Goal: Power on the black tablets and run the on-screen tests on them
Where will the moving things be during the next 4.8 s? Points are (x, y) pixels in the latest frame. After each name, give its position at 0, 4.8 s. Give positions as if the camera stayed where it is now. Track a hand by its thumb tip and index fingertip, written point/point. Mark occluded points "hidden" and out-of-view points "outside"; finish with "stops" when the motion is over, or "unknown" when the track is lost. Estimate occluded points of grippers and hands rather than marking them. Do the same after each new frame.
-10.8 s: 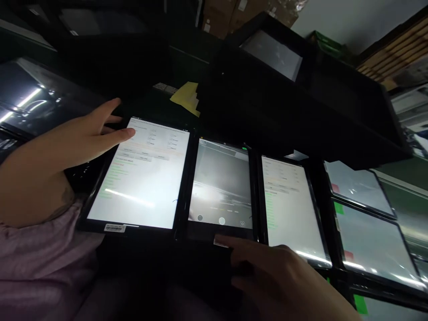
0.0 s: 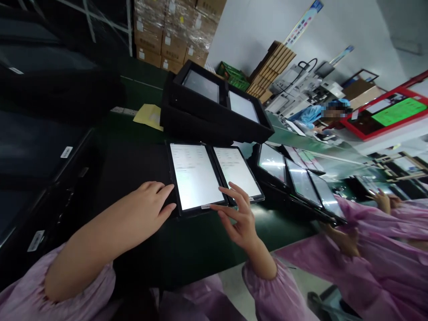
right hand: (220, 209)/(210, 207) (236, 143)/(237, 142)

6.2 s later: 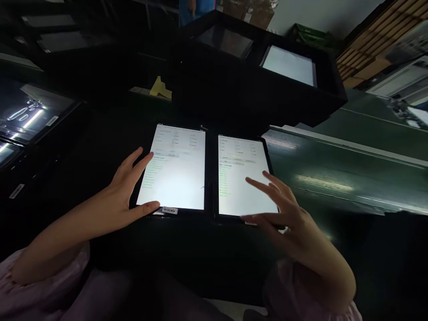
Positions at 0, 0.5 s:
left hand: (158, 201)/(149, 151) (168, 188)/(149, 139)
right hand: (253, 217)/(238, 220) (274, 207)/(259, 198)

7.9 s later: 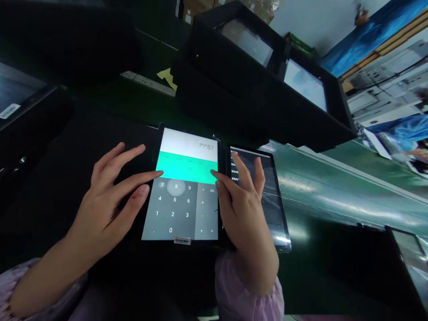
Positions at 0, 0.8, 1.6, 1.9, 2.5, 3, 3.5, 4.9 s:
left hand: (144, 184)/(160, 175) (145, 180)/(158, 170) (143, 176)/(151, 151) (147, 144)/(151, 130) (151, 159)/(160, 148) (149, 148)/(155, 137) (142, 139)/(152, 142) (153, 149)/(161, 137)
right hand: (221, 182)/(209, 173) (245, 181)/(234, 170) (260, 177)/(251, 165) (259, 176)/(247, 167) (272, 184)/(259, 168) (286, 188)/(267, 177) (259, 195)/(240, 187) (258, 168)/(247, 160)

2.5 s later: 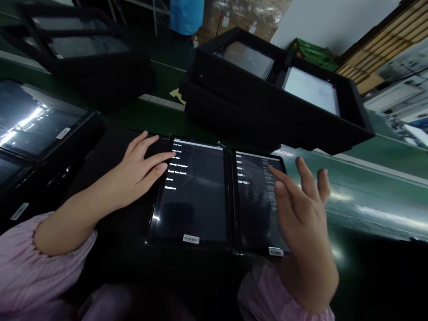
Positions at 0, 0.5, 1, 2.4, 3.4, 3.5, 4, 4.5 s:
left hand: (164, 164)/(172, 155) (162, 155)/(167, 146) (156, 147)/(164, 150) (166, 156)/(172, 146) (165, 155)/(178, 155) (164, 154)/(178, 156) (167, 157)/(178, 163) (162, 151)/(176, 154)
right hand: (279, 184)/(267, 170) (294, 189)/(275, 179) (265, 196)/(248, 189) (265, 170)/(255, 163) (268, 175)/(254, 174) (267, 175)/(253, 175) (278, 171)/(261, 171) (287, 168)/(269, 168)

